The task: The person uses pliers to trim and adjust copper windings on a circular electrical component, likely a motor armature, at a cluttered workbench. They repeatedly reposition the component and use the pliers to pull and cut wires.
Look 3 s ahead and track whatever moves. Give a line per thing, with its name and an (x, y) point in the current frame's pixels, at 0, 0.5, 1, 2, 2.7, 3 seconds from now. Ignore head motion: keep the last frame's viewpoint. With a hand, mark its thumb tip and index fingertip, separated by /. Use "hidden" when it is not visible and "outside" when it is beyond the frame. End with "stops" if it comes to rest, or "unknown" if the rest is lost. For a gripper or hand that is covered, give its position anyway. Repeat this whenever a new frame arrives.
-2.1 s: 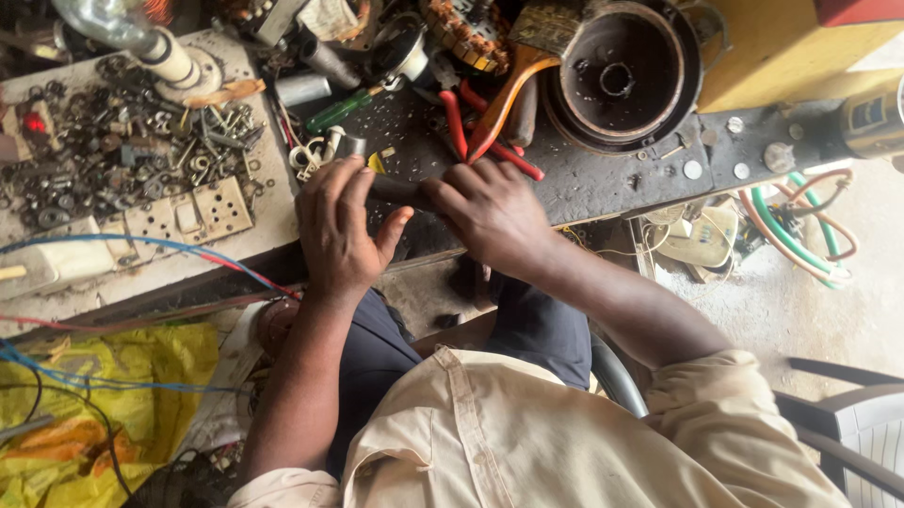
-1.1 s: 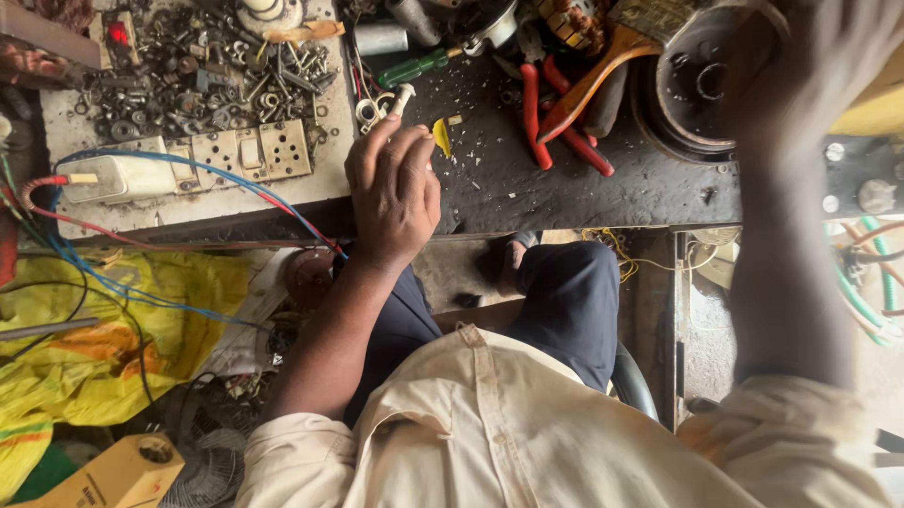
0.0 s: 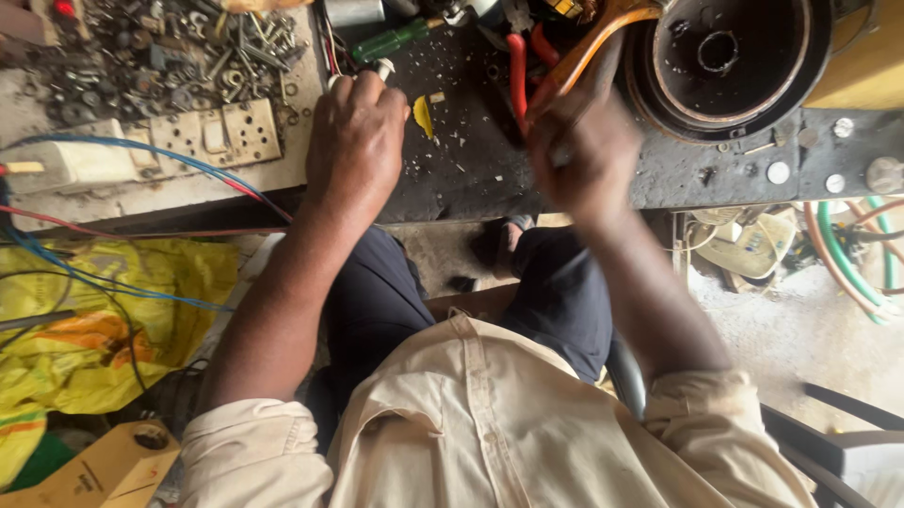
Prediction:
copper-wound motor stator: (569, 7) (569, 7) (545, 15) (463, 175) stops
left hand: (405, 104)/(393, 110) (468, 102)/(463, 100) (366, 105)/(362, 102) (448, 245)/(469, 238) (465, 255)/(481, 240) (446, 227)/(443, 232)

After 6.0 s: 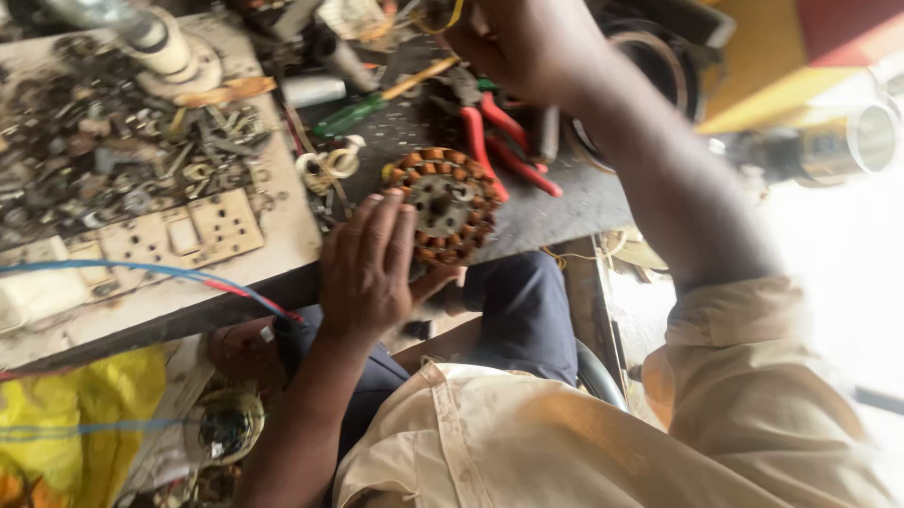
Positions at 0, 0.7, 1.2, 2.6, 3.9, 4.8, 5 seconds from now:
copper-wound motor stator: (439, 205) (482, 225) (479, 220) (462, 214) (467, 222) stops
left hand: (459, 272)/(404, 203) (474, 266)/(422, 211) (471, 264)/(421, 217) (469, 263)/(416, 213) (474, 275)/(412, 193) stops

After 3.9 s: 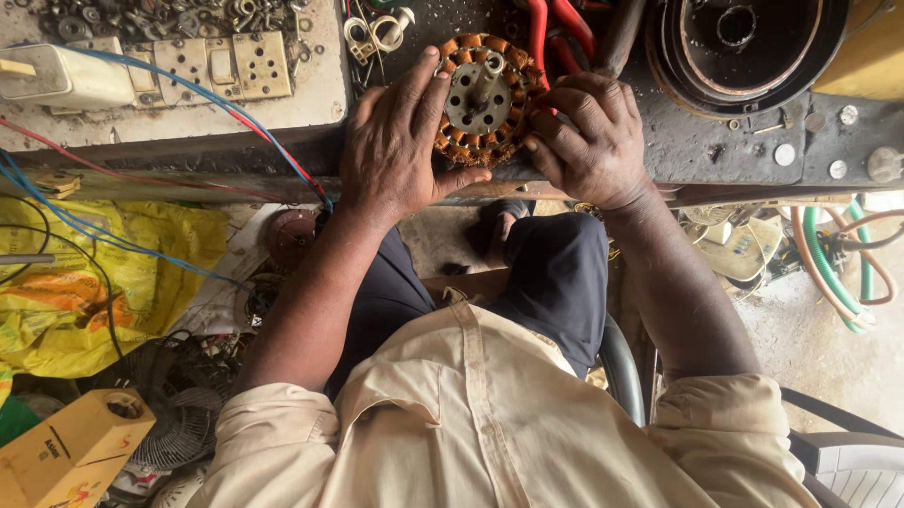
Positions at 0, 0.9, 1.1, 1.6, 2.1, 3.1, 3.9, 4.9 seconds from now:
copper-wound motor stator: (480, 100) (477, 99) (476, 100) (478, 98) (485, 98) (492, 100) (491, 103) (499, 109)
left hand: (487, 183)/(437, 70) (483, 174)/(439, 71) (482, 174)/(437, 70) (481, 170)/(439, 71) (481, 164)/(446, 74) (473, 155)/(448, 82) (467, 147)/(447, 78) (482, 157)/(472, 81)
right hand: (525, 135)/(535, 115) (533, 146)/(522, 120) (530, 149)/(519, 134) (548, 119)/(547, 91) (553, 93)/(557, 84) (564, 109)/(567, 100) (565, 112)/(560, 95) unknown

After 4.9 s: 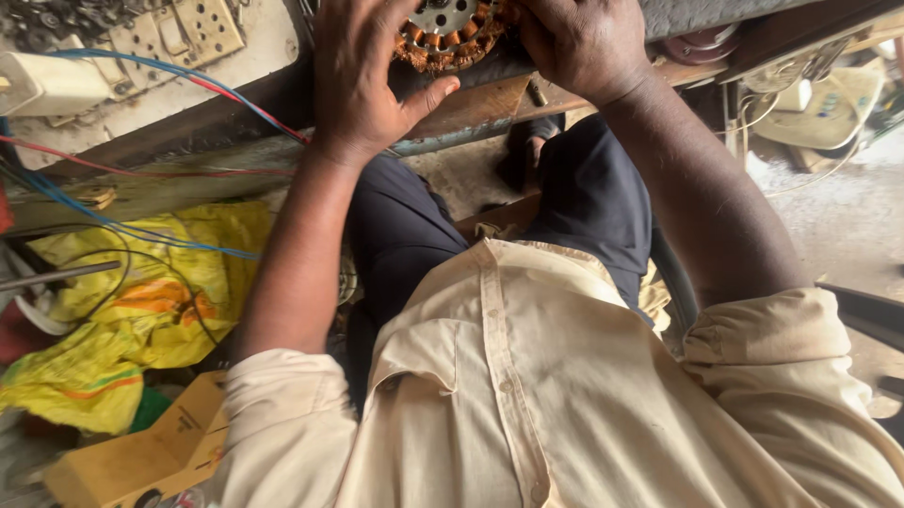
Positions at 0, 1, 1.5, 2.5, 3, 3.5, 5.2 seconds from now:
copper-wound motor stator: (446, 20) (442, 13) (442, 12) (444, 14) (445, 15) (443, 16) (428, 9)
left hand: (446, 82)/outside (425, 72)/outside (423, 70)/outside (454, 79)/outside (444, 80)/outside (430, 77)/outside (418, 75)/outside

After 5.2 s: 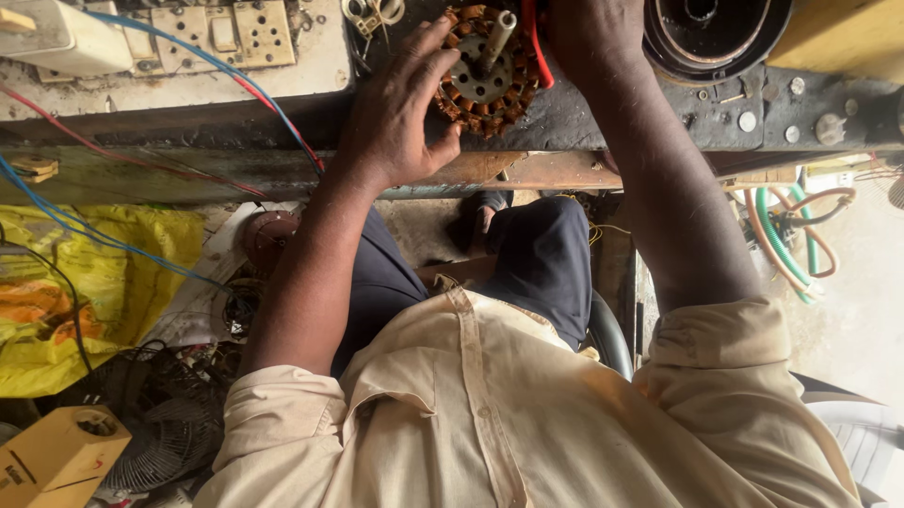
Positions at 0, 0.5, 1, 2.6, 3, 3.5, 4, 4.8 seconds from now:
copper-wound motor stator: (480, 71) (477, 69) (476, 70) (487, 84) (506, 99) (509, 101) (504, 102) (491, 98)
red-handled cutting pliers: (535, 28) (526, 11) outside (534, 238) (524, 209) (536, 194) (537, 191) (532, 185)
left hand: (454, 119)/(450, 48) (450, 120)/(447, 49) (449, 122)/(444, 48) (500, 79)/(496, 62) (502, 101)/(515, 74) (511, 105)/(516, 75) (502, 104)/(512, 78) (519, 103)/(531, 93)

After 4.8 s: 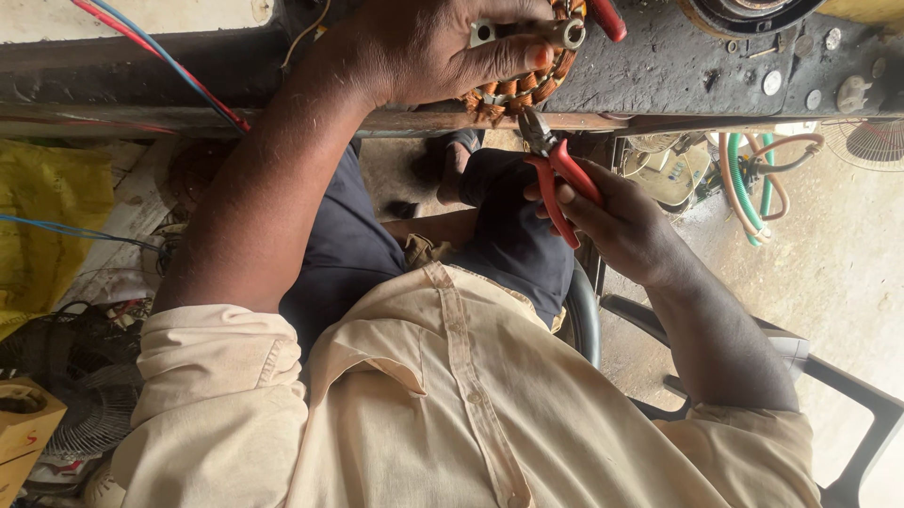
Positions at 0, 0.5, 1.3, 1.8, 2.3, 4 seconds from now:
red-handled cutting pliers: (554, 167) (516, 172) (495, 163) (499, 168) (503, 175) (505, 195)
left hand: (556, 60)/(570, 45) (566, 68)/(541, 62) (540, 74)/(527, 43) (533, 67)/(516, 42) (534, 30)/(497, 32) unknown
right hand: (563, 189)/(548, 167) (504, 203)/(488, 192) (471, 171)/(472, 155) (482, 199)/(472, 173) (485, 209)/(474, 193) (489, 214)/(492, 192)

